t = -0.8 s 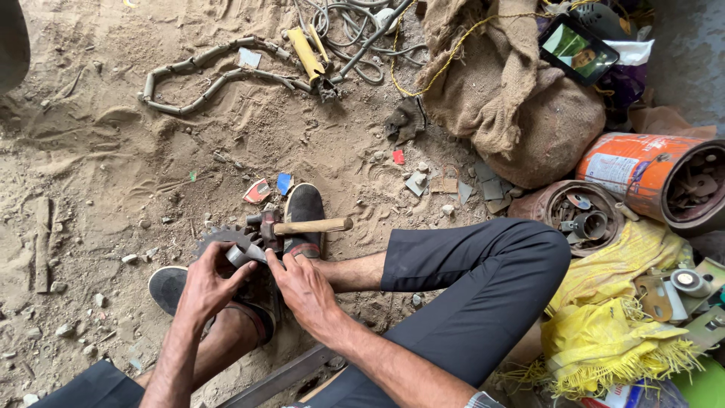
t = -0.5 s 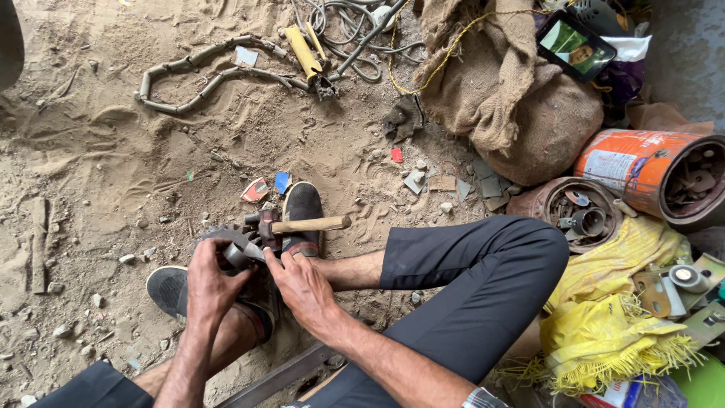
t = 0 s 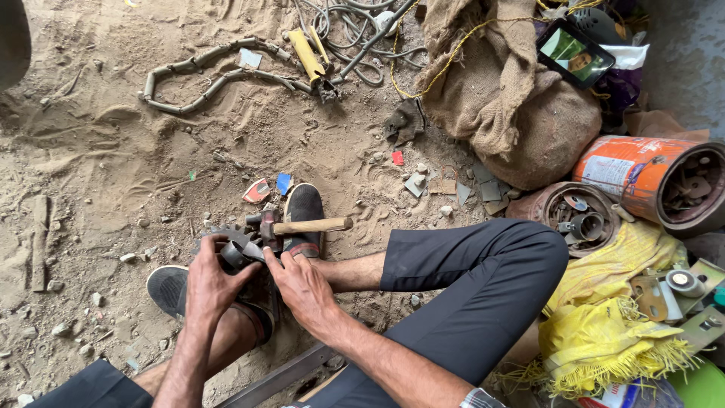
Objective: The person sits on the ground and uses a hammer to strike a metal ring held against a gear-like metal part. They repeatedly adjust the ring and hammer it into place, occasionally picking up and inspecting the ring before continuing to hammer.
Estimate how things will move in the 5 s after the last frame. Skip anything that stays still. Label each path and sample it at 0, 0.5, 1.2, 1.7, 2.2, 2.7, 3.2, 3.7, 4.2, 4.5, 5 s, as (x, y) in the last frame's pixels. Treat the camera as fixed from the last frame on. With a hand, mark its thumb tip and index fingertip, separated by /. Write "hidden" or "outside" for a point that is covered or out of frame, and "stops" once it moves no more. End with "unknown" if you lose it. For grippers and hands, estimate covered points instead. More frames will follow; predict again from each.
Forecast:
short gray metal pipe ring: (232, 257) (234, 254) (230, 251) (228, 247) (219, 250) (220, 252) (218, 249) (229, 247) stops
small flat metal scraper: (255, 252) (254, 249) (252, 246) (250, 238) (250, 240) (251, 252) (245, 246) (257, 247) (263, 237) (249, 239) (245, 238)
left hand: (254, 265)/(227, 240) (255, 261)/(229, 242) (251, 256)/(230, 245) (236, 242)/(239, 251) (234, 259)/(213, 232) (235, 262)/(214, 235) (238, 257)/(215, 232) (243, 259)/(222, 232) stops
right hand: (293, 281)/(270, 245) (290, 276)/(268, 244) (290, 268)/(266, 239) (281, 259)/(266, 231) (269, 255)/(263, 232) (267, 264)/(262, 245) (259, 261)/(256, 242) (270, 262)/(267, 244) (273, 246)/(268, 229) (260, 251)/(257, 234) (265, 254)/(256, 236)

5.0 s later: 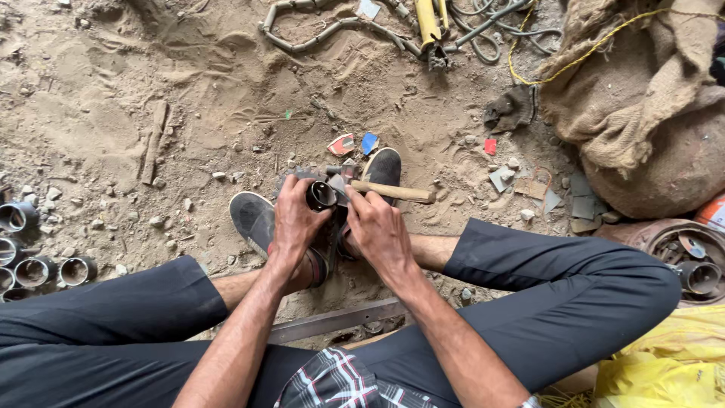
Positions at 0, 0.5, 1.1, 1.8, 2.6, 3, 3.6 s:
short gray metal pipe ring: (322, 195) (323, 197) (301, 192) (318, 200) stops
small flat metal scraper: (340, 187) (340, 192) (358, 184) (338, 206) stops
left hand: (331, 208)/(317, 179) (333, 210)/(318, 185) (319, 196)/(301, 176) (317, 213)/(317, 183) (328, 223)/(320, 186) (327, 216)/(318, 189) (324, 217)/(314, 180)
right hand: (354, 208)/(350, 188) (356, 210)/(346, 187) (362, 198)/(362, 183) (345, 218)/(342, 208) (358, 230)/(345, 205) stops

